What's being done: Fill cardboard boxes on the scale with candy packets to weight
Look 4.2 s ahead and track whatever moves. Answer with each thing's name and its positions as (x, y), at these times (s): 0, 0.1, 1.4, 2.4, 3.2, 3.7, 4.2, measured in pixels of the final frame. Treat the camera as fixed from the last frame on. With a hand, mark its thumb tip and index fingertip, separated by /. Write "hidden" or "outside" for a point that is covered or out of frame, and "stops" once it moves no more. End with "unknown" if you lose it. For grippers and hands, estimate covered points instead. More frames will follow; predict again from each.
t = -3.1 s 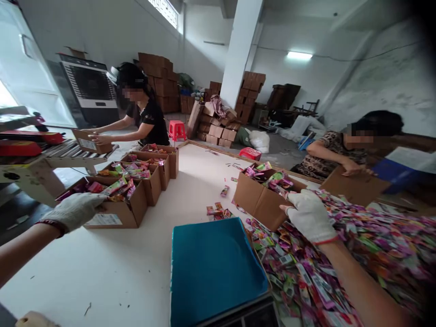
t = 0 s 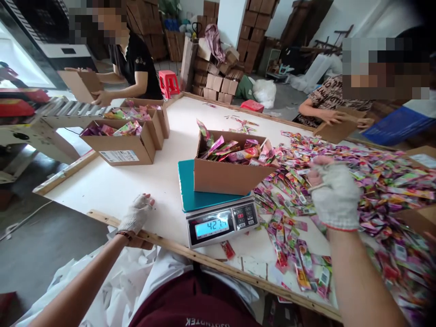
left hand: (153, 200)/(150, 196) (155, 201)/(152, 197) (156, 203)/(154, 200) (156, 205)/(155, 201) (157, 205)/(156, 201) (175, 168)/(169, 149) (234, 179)/(229, 172)
right hand: (305, 172)/(311, 161) (298, 156)/(302, 143) (257, 150)/(258, 147) (296, 139)/(298, 143) (272, 130)/(271, 120) unknown

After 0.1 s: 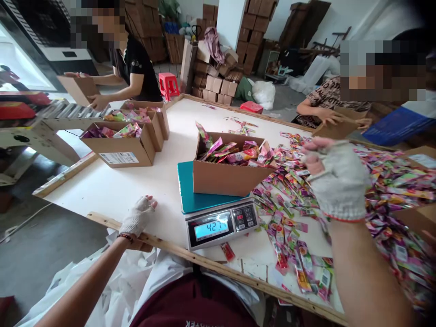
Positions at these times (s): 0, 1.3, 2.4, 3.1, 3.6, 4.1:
left hand: (154, 203)/(152, 199) (156, 206)/(154, 202) (156, 207)/(155, 203) (156, 207)/(156, 203) (175, 170)/(168, 152) (233, 181)/(228, 174)
right hand: (296, 158)/(300, 145) (255, 152)/(257, 149) (293, 141)/(296, 145) (270, 132)/(269, 122) unknown

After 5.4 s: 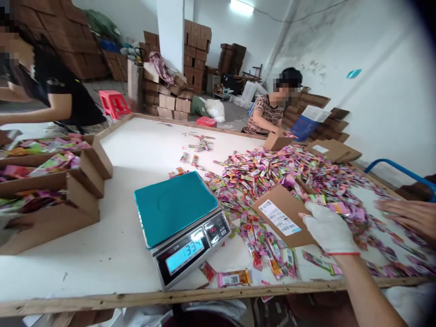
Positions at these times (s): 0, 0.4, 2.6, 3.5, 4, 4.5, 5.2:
labeled cardboard candy box: hidden (28, 197) (48, 166) stops
labeled cardboard candy box: (286, 215) (178, 201) (183, 193) (183, 193) (183, 193) (183, 193) hidden
right hand: (302, 212)/(297, 210) (198, 200)/(190, 198) unknown

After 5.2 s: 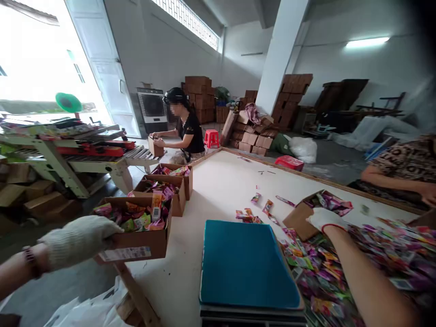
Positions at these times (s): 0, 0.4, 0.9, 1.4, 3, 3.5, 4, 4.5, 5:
labeled cardboard candy box: (315, 214) (325, 217) (264, 251) (261, 249) stops
handful of colorful candy packets: hidden hidden hidden hidden (333, 307) (292, 184) (248, 214) stops
green candy packet: hidden hidden hidden hidden hidden hidden hidden outside (362, 247)
right hand: (306, 212)/(310, 216) (349, 226)/(347, 225) (248, 242)/(239, 223) (333, 222)/(330, 197) (328, 298)/(333, 304) (303, 186)/(294, 183) outside outside (384, 281)/(365, 272)

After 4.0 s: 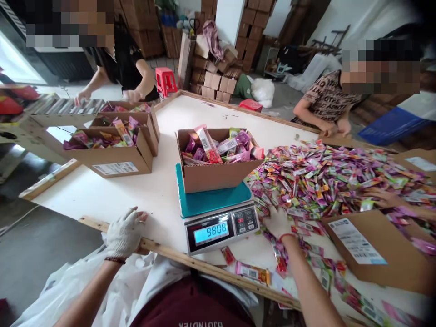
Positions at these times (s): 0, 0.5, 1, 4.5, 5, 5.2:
labeled cardboard candy box: (218, 161) (218, 161) (218, 161) hidden hidden (90, 159)
labeled cardboard candy box: (368, 247) (368, 247) (368, 247) (333, 222) (220, 169) (211, 169)
green candy packet: hidden (266, 217) (290, 146) hidden hidden hidden
right hand: (266, 215)/(268, 208) (270, 214)/(266, 209) (298, 161)/(289, 162) (361, 229)/(352, 221) (233, 180)/(222, 177) (231, 174)/(229, 156)

